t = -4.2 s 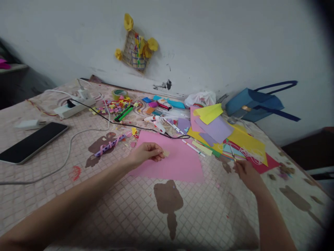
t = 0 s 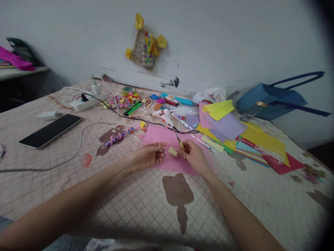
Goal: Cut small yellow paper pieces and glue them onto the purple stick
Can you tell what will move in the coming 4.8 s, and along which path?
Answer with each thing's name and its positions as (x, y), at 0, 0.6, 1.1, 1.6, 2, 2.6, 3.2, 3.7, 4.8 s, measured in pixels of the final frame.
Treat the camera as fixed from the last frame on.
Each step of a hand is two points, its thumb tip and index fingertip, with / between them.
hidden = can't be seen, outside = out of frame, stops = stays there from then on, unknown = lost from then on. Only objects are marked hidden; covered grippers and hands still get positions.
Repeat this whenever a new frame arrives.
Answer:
left hand: (164, 148)/(167, 145) (167, 153)/(171, 149) (169, 154)/(175, 150) (169, 154)/(175, 149) (170, 156)/(174, 148) (170, 155)/(175, 148) (168, 151)/(168, 141) (168, 151)/(169, 141) (165, 149)/(166, 136)
right hand: (178, 149)/(181, 148) (168, 157)/(167, 151) (168, 157)/(169, 154) (169, 156)/(169, 153) (169, 158)/(170, 153) (171, 157)/(169, 152) (174, 151)/(171, 150) (176, 152)/(176, 158) (171, 158)/(175, 170)

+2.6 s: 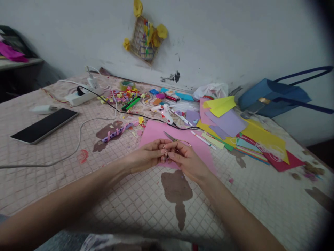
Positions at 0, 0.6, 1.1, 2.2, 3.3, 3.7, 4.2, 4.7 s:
gold-handled scissors: (175, 140) (175, 140) (175, 140) (175, 140) (176, 143) (178, 142) (184, 138) (185, 138)
left hand: (169, 152)/(174, 144) (167, 147)/(167, 138) (167, 148)/(168, 137) (164, 145)/(165, 132) (159, 143)/(161, 146) (172, 147)/(172, 144) (175, 148)/(172, 149) (171, 143)/(168, 148)
right hand: (169, 154)/(168, 149) (173, 148)/(170, 146) (175, 149)/(175, 155) (170, 154)/(174, 167) (184, 145)/(185, 143) (183, 146)/(185, 147) (176, 147)/(179, 145) (174, 147)/(178, 145)

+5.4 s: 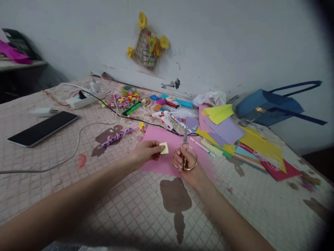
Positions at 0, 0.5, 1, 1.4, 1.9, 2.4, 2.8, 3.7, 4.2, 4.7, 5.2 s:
gold-handled scissors: (185, 147) (186, 148) (182, 148) (187, 147) (182, 147) (194, 142) (188, 146) (186, 147) (185, 147) (168, 159) (185, 150)
small pale yellow paper piece: (164, 148) (163, 153) (163, 157) (163, 157) (164, 154) (180, 148) (176, 152) (173, 156) (168, 148) (157, 134) (169, 158)
left hand: (167, 146)/(161, 150) (166, 152)/(163, 151) (168, 152)/(170, 151) (158, 142)/(151, 146) (168, 152)/(163, 153) (160, 140)/(159, 140) (164, 144)/(165, 145) (167, 144)/(168, 148) (168, 146)/(164, 150) (157, 135)/(156, 137) (172, 157)/(168, 158)
right hand: (181, 146)/(181, 155) (177, 151)/(175, 153) (173, 154)/(170, 153) (177, 151)/(175, 150) (172, 153)/(173, 152) (184, 146)/(185, 149) (179, 149)/(180, 152) (176, 152)/(178, 156) (183, 148)/(175, 156) (174, 157)/(163, 175) (172, 156)/(175, 159)

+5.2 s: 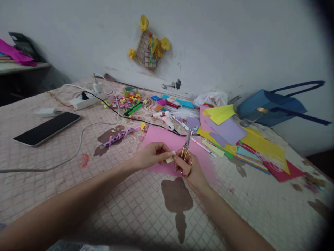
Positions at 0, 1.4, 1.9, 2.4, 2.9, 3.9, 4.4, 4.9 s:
gold-handled scissors: (186, 150) (175, 157) (175, 158) (175, 158) (175, 158) (181, 151) stops
small pale yellow paper piece: (170, 158) (163, 141) (163, 140) (163, 140) (163, 140) (165, 150) (167, 155) (170, 155)
left hand: (173, 157)/(170, 157) (165, 140)/(162, 143) (165, 140)/(161, 143) (165, 140)/(161, 143) (165, 139)/(161, 143) (170, 150)/(164, 152) (171, 151)/(166, 156) (172, 151)/(169, 155)
right hand: (174, 155)/(176, 158) (171, 159)/(172, 169) (171, 159)/(173, 169) (171, 159)/(173, 170) (171, 159)/(174, 170) (175, 154)/(175, 163) stops

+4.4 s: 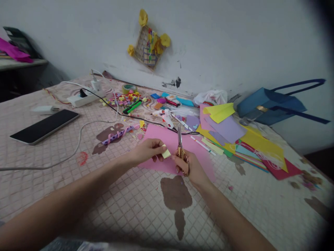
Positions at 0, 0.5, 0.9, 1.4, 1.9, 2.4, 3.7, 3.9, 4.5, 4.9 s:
gold-handled scissors: (181, 149) (183, 148) (187, 147) (182, 149) (181, 149) (181, 149) (181, 152) (189, 147) (186, 147) (185, 147)
left hand: (170, 149)/(165, 154) (171, 149)/(168, 153) (172, 153)/(165, 157) (171, 155)/(164, 157) (173, 159)/(165, 160) (173, 158)/(166, 160) (171, 151)/(162, 157) (171, 153)/(164, 157) (174, 161)/(165, 162) (172, 152)/(166, 155)
right hand: (172, 156)/(174, 160) (173, 156)/(174, 160) (175, 152)/(175, 157) (172, 156)/(172, 157) (172, 157)/(173, 161) (172, 158)/(172, 158) (174, 157)/(174, 159) (179, 151)/(181, 156) (174, 152)/(176, 159) (176, 150)/(175, 158)

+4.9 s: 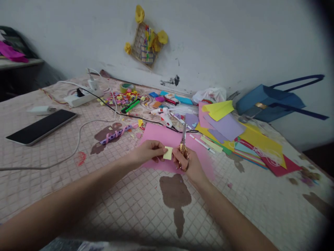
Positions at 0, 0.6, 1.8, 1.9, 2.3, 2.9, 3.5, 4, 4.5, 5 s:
gold-handled scissors: (183, 145) (170, 154) (169, 154) (169, 154) (170, 154) (171, 154) (172, 151) (179, 147) (186, 143) (181, 145)
small pale yellow paper piece: (168, 153) (159, 136) (159, 136) (159, 136) (159, 135) (161, 139) (162, 141) (165, 157) (171, 149) (168, 150)
left hand: (170, 151)/(165, 154) (159, 133)/(156, 137) (159, 133)/(155, 137) (159, 133)/(155, 137) (158, 133)/(155, 137) (161, 136)/(158, 140) (164, 138)/(159, 143) (167, 151)/(166, 153) (168, 146)/(166, 148) (169, 147)/(165, 152)
right hand: (174, 149)/(174, 157) (166, 156)/(166, 166) (167, 157)/(168, 167) (167, 156)/(168, 167) (166, 157)/(170, 168) (167, 156)/(170, 167) (169, 153)/(172, 164) (170, 154)/(174, 159) (175, 149)/(177, 154) (172, 152)/(174, 157)

